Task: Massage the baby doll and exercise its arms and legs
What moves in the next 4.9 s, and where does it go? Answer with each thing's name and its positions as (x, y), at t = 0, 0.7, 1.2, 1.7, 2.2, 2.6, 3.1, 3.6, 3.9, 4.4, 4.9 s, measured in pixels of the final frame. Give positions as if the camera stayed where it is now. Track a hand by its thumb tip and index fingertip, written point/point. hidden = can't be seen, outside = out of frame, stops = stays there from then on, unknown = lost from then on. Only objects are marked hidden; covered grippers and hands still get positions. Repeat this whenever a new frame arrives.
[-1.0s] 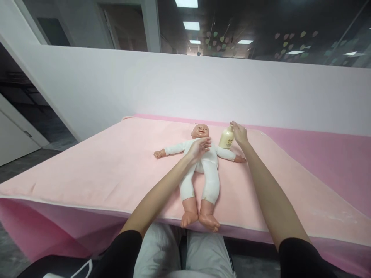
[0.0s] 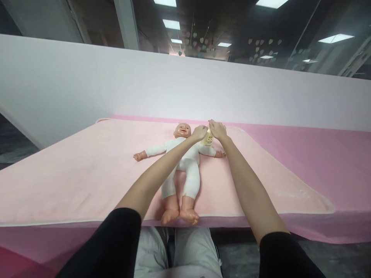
left hand: (208, 126)/(210, 131) (184, 157)/(188, 149) (186, 153)/(187, 146) (170, 146)/(174, 142) (170, 147)/(173, 143) (170, 148)/(174, 143) (187, 158)/(193, 156) (190, 152)/(190, 145) (178, 148)/(176, 142) (173, 147)/(174, 142) (174, 148)/(174, 143)
right hand: (210, 124)/(207, 121) (181, 145)/(178, 147) (185, 144)/(181, 145) (180, 150)/(176, 151) (176, 148)/(178, 142) (186, 146)/(188, 141) (194, 146)/(191, 142) (194, 147)/(191, 143) (194, 147)/(191, 143) (175, 154)/(170, 153) (186, 146)/(190, 141)

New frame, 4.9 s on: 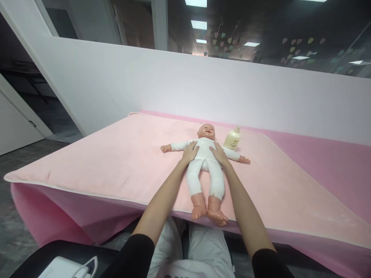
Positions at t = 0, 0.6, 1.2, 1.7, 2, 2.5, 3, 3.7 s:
left hand: (198, 147)/(197, 142) (215, 160)/(219, 164) (205, 149)/(203, 142) (194, 145)/(196, 141) (195, 145)/(198, 142) (198, 151)/(202, 151) (210, 152)/(211, 147) (200, 146)/(198, 140)
right hand: (210, 147)/(213, 142) (217, 148)/(215, 144) (218, 148)/(215, 144) (200, 152)/(195, 148) (206, 147)/(205, 142) (219, 149)/(215, 145) (219, 150)/(214, 146) (203, 148)/(205, 142)

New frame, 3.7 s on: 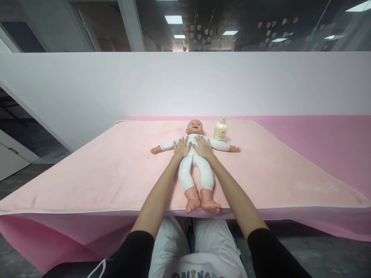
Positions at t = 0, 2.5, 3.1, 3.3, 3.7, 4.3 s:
left hand: (190, 142)/(188, 137) (181, 142)/(175, 142) (181, 144)/(182, 134) (181, 144)/(183, 135) (183, 142)/(181, 131) (184, 143)/(187, 134)
right hand: (193, 144)/(195, 137) (215, 139)/(228, 135) (210, 144)/(204, 137) (210, 144)/(203, 138) (211, 142)/(213, 130) (212, 143)/(206, 133)

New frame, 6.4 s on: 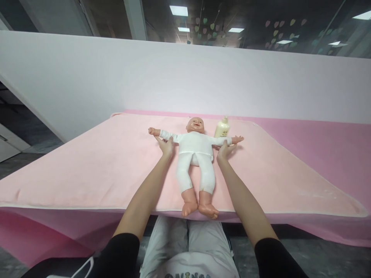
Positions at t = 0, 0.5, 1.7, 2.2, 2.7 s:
left hand: (171, 138)/(155, 132) (183, 141)/(180, 126) (176, 138)/(164, 127) unknown
right hand: (220, 139)/(232, 130) (212, 141)/(216, 129) unknown

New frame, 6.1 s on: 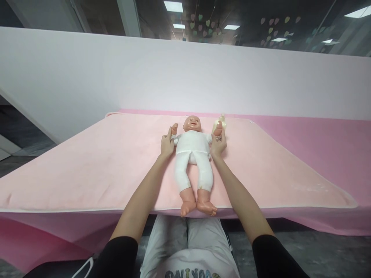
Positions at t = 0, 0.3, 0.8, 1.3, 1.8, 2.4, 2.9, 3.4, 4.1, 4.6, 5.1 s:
left hand: (173, 139)/(172, 128) (179, 141)/(185, 132) stops
right hand: (212, 136)/(220, 127) (206, 142)/(202, 134) (204, 139)/(200, 134) (204, 140)/(200, 135) (206, 142)/(200, 135) (207, 143)/(200, 134) (221, 135)/(228, 131) (223, 136)/(232, 132) (206, 142)/(201, 134) (229, 138)/(233, 134) (213, 136)/(218, 127)

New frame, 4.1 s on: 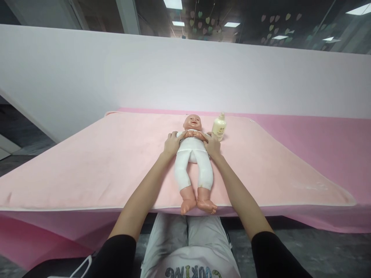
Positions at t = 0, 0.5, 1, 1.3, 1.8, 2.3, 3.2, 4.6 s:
left hand: (179, 140)/(186, 131) (165, 136)/(157, 129) (172, 137)/(164, 125) (178, 140)/(184, 131) (178, 140)/(184, 131) (176, 140)/(182, 130) (176, 141)/(180, 130) (173, 137)/(168, 127)
right hand: (206, 140)/(201, 132) (229, 137)/(233, 133) (213, 135)/(218, 126) (204, 139)/(201, 131) (204, 139)/(200, 132) (205, 139)/(201, 131) (205, 140)/(203, 130) (217, 134)/(225, 125)

